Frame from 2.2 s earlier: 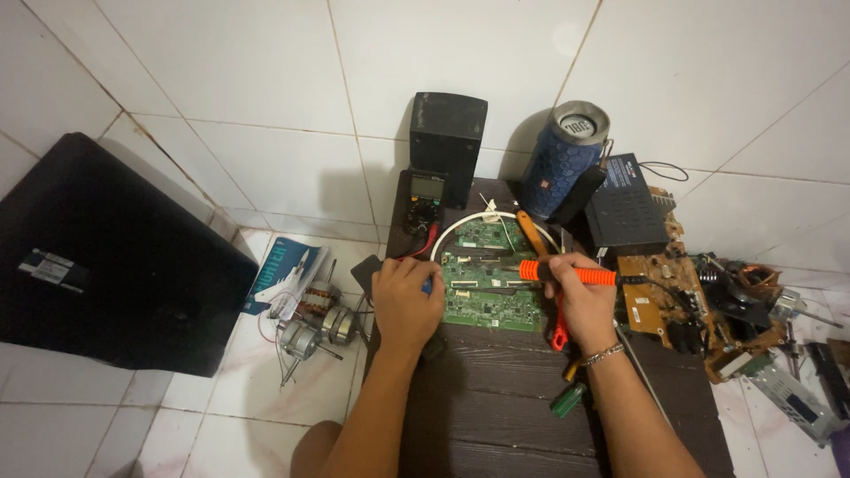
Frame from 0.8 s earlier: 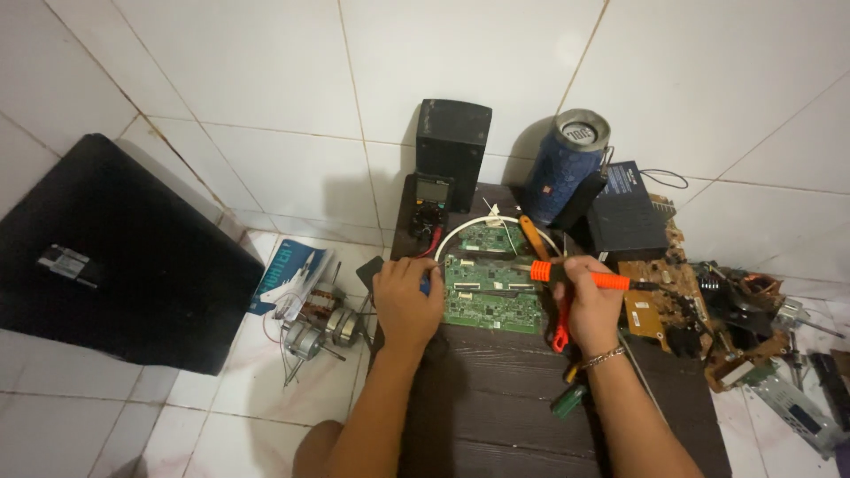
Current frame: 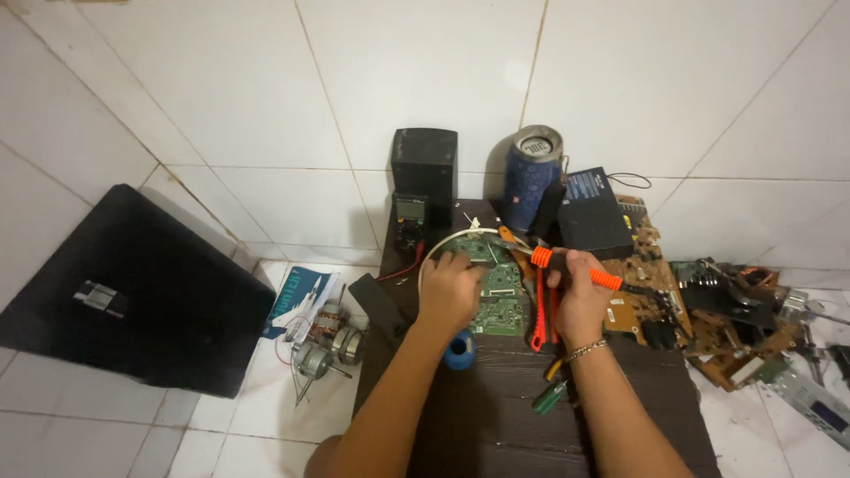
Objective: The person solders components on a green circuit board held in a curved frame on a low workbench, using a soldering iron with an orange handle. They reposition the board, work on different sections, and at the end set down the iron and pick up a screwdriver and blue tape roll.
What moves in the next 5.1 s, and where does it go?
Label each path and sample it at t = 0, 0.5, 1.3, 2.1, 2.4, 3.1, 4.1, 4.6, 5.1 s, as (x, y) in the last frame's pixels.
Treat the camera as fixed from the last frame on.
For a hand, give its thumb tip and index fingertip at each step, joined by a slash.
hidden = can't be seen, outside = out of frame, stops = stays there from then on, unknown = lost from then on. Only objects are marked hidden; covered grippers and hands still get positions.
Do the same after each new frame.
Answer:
orange-handled soldering iron: (574, 267) (549, 269) (528, 283) (532, 278) (522, 281) (520, 283) (542, 276) (544, 280) (534, 282)
left hand: (481, 281)/(482, 278) (486, 303)/(487, 297) (494, 338)/(501, 336) (496, 300)/(494, 292) (491, 305)/(487, 297) (486, 303)/(482, 298) (447, 288)/(444, 287) stops
right hand: (568, 252)/(552, 250) (536, 263)/(527, 248) (502, 291)/(505, 274) (503, 283)/(517, 260) (494, 287)/(506, 262) (499, 284)/(508, 264) (527, 266)/(523, 252) (531, 270)/(524, 265) (519, 274)/(513, 272)

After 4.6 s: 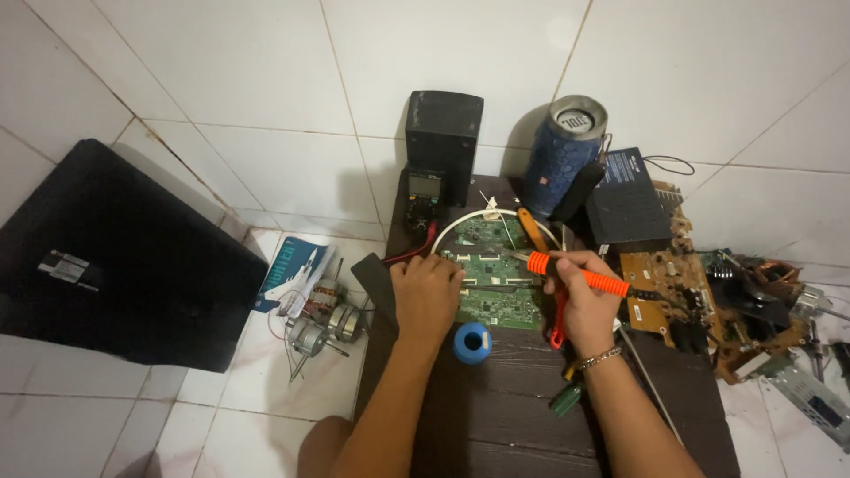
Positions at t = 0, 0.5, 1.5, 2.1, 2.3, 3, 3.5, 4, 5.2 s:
orange-handled soldering iron: (572, 272) (561, 273) (559, 276) stops
right hand: (558, 260)/(550, 254) (545, 264)/(537, 261) (545, 266)/(536, 261) (545, 267)/(536, 263) (543, 268)/(536, 261) (534, 285)/(528, 269) (539, 277)/(533, 266) stops

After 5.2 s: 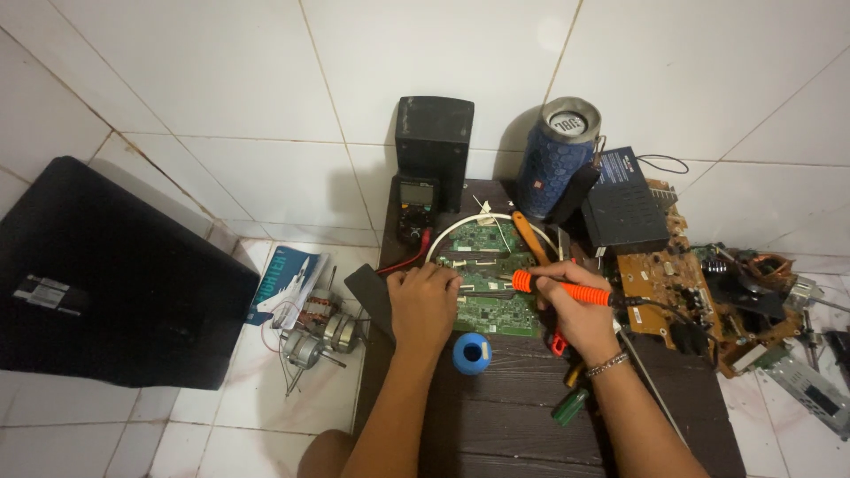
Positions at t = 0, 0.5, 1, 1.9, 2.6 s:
orange-handled soldering iron: (556, 288) (558, 288) (561, 287) (626, 295) outside
left hand: (458, 279)/(454, 279) (460, 281)/(456, 279) (458, 279)/(455, 277) (466, 286)/(460, 279) (468, 328)/(455, 275)
right hand: (539, 282)/(529, 272) (539, 280)/(531, 273) (545, 277)/(533, 269) (615, 283)/(616, 277) outside

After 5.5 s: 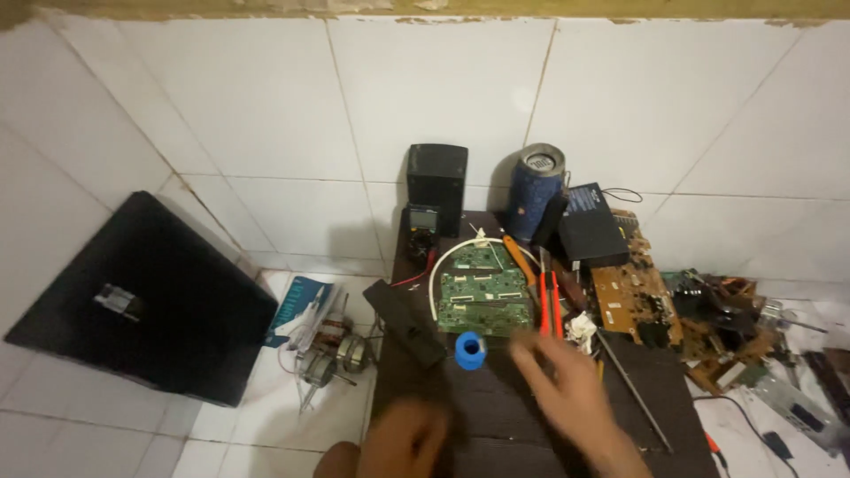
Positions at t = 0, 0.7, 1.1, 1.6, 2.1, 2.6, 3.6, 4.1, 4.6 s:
right hand: (512, 360)/(511, 348) (470, 302)/(475, 315) (474, 332)/(479, 343) (479, 308)/(477, 295) (479, 307)/(478, 296) (480, 304)/(480, 295) (470, 309)/(476, 286) (461, 303)/(461, 294) (463, 311)/(463, 309)

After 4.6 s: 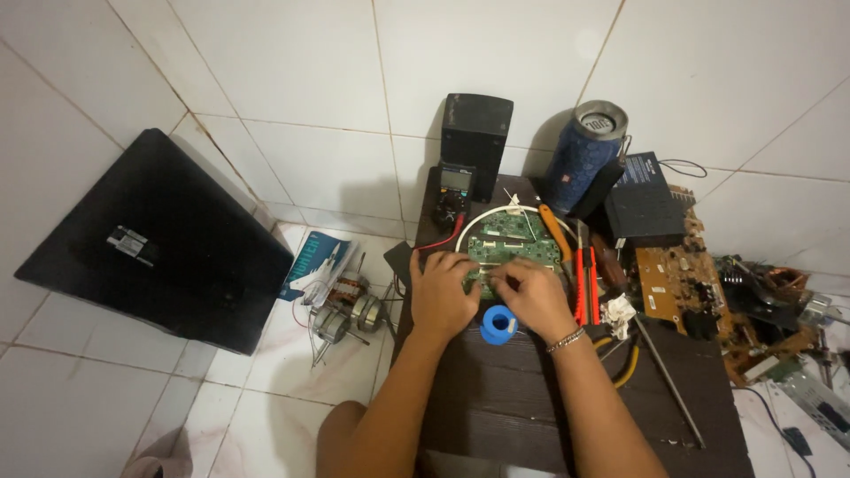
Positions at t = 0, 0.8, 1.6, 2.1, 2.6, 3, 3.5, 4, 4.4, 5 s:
left hand: (478, 285)/(477, 268) (478, 285)/(479, 266) (480, 286)/(485, 283) (481, 303)/(485, 282) (463, 306)/(454, 270) (459, 298)/(446, 271) (453, 305)/(448, 275) (454, 306)/(452, 276) (458, 305)/(455, 277) (476, 311)/(468, 287)
right hand: (494, 281)/(494, 279) (492, 288)/(489, 284) (510, 278)/(513, 254) (507, 274)/(513, 249) (507, 265)/(512, 249) (509, 259)/(513, 247) (506, 260)/(513, 249) (475, 283)/(491, 273) (489, 281)/(499, 282) (485, 283)/(492, 283)

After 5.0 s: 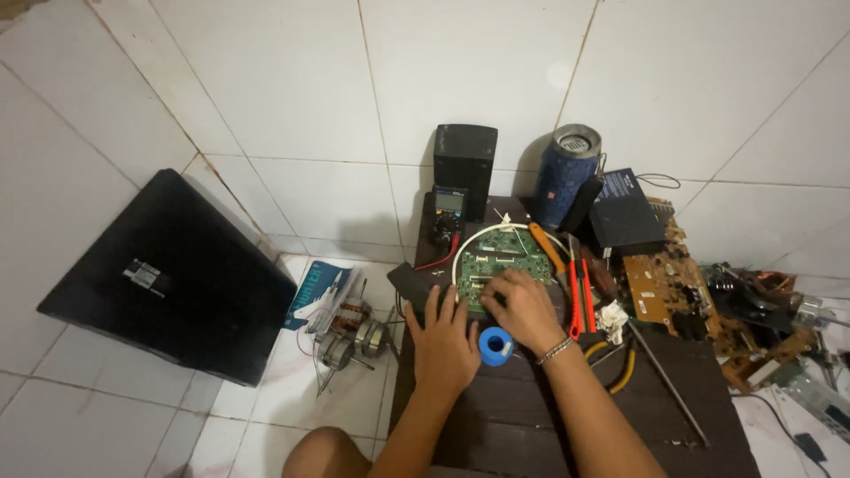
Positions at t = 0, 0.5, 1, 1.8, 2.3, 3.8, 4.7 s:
left hand: (475, 322)/(466, 299) (478, 326)/(475, 301) (460, 319)/(466, 291) (474, 299)/(475, 298) stops
right hand: (482, 295)/(489, 295) (513, 280)/(504, 272) (511, 280)/(504, 271) (512, 280)/(505, 270) (509, 280)/(502, 269) (496, 294)/(488, 287) (493, 295)/(484, 295)

